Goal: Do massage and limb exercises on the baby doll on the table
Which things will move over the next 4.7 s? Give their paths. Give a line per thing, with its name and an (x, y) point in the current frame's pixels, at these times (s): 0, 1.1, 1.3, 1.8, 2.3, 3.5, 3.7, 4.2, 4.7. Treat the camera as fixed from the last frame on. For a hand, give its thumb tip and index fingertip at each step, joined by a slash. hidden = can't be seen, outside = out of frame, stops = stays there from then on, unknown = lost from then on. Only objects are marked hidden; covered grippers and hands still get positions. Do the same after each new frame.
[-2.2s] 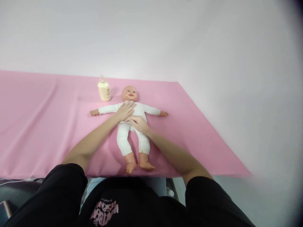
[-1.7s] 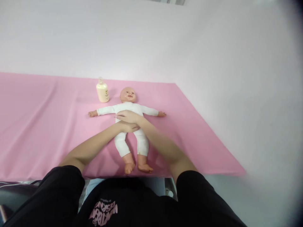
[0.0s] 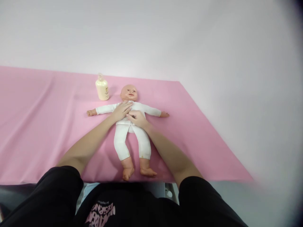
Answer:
left hand: (130, 108)/(133, 104) (123, 105)/(127, 103) (124, 104)/(127, 102) (124, 105)/(125, 101) (111, 103)/(110, 104) (123, 106)/(125, 101) (123, 107)/(125, 101) (126, 108)/(126, 102) (152, 146)/(153, 137)
right hand: (126, 115)/(130, 121) (130, 110)/(135, 104) (124, 117)/(130, 108) (132, 109)/(132, 102) (148, 106)/(148, 107) (112, 140)/(109, 131) (108, 153)/(105, 147) (135, 109)/(132, 103) (139, 106)/(137, 102)

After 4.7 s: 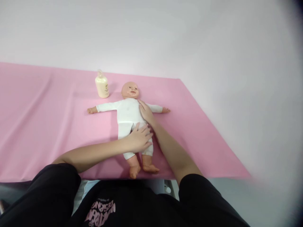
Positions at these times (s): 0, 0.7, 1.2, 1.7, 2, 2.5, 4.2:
left hand: (152, 144)/(153, 135) (138, 121)/(140, 121) (132, 110)/(135, 111) (132, 110)/(134, 103) (127, 106)/(128, 100) (113, 102)/(114, 103) unknown
right hand: (140, 104)/(137, 100) (132, 109)/(125, 106) (134, 107)/(134, 100) (130, 113)/(132, 104) (136, 105)/(134, 99) (150, 104)/(148, 106) (162, 102)/(171, 98)

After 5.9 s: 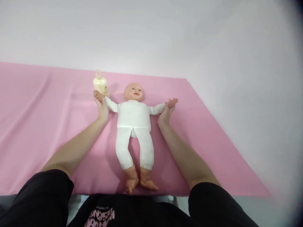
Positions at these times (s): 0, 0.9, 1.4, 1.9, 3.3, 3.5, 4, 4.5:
left hand: (104, 97)/(96, 91) (125, 109)/(125, 100) (100, 98)/(99, 95) (113, 101)/(110, 92) (101, 97)/(103, 97) (116, 103)/(116, 95) (127, 111)/(129, 104) (103, 97)/(103, 95)
right hand: (167, 104)/(173, 99) (148, 112)/(147, 101) (166, 108)/(172, 102) (158, 107)/(166, 95) (164, 107)/(173, 99) (155, 108)/(164, 96) (146, 114)/(141, 105) (163, 106)/(173, 97)

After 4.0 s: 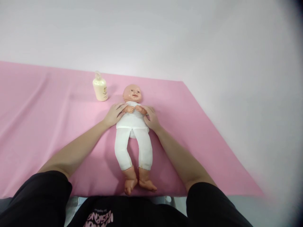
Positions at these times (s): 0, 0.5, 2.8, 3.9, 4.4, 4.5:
left hand: (126, 112)/(128, 105) (102, 98)/(103, 96) (102, 98)/(100, 94) unknown
right hand: (145, 115)/(140, 106) (161, 108)/(171, 99) (161, 109)/(170, 100) (163, 109)/(168, 103) (158, 107)/(166, 97) (153, 108)/(158, 98)

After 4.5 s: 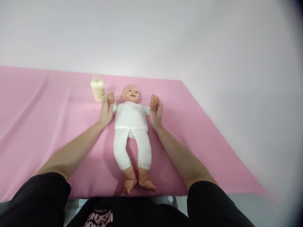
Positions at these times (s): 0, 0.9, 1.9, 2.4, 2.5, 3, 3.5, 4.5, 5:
right hand: (151, 108)/(156, 98) (161, 108)/(167, 100) (143, 114)/(137, 106) (159, 108)/(167, 98) (161, 109)/(167, 102) (155, 108)/(163, 97) (143, 115)/(136, 107) (158, 108)/(164, 101) (156, 109)/(163, 102)

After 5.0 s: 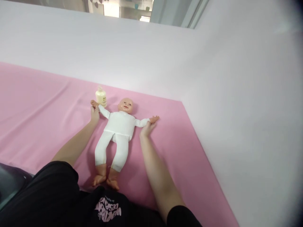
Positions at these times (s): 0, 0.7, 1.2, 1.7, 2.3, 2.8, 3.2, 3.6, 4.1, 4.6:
left hand: (97, 105)/(97, 107) (105, 108)/(104, 104) (117, 117)/(120, 112) (107, 107)/(107, 102) (115, 114)/(116, 106) (113, 111)/(114, 105) (97, 104)/(102, 103) (115, 113)/(116, 107) (111, 110)/(111, 104) (101, 105)/(102, 103)
right hand: (148, 122)/(156, 117) (144, 123)/(154, 116) (135, 123)/(133, 116) (143, 118)/(151, 112) (139, 119)/(145, 112) (137, 119)/(141, 112) (150, 121)/(158, 117) (138, 120)/(141, 113) (139, 120)/(144, 113) (150, 120)/(157, 116)

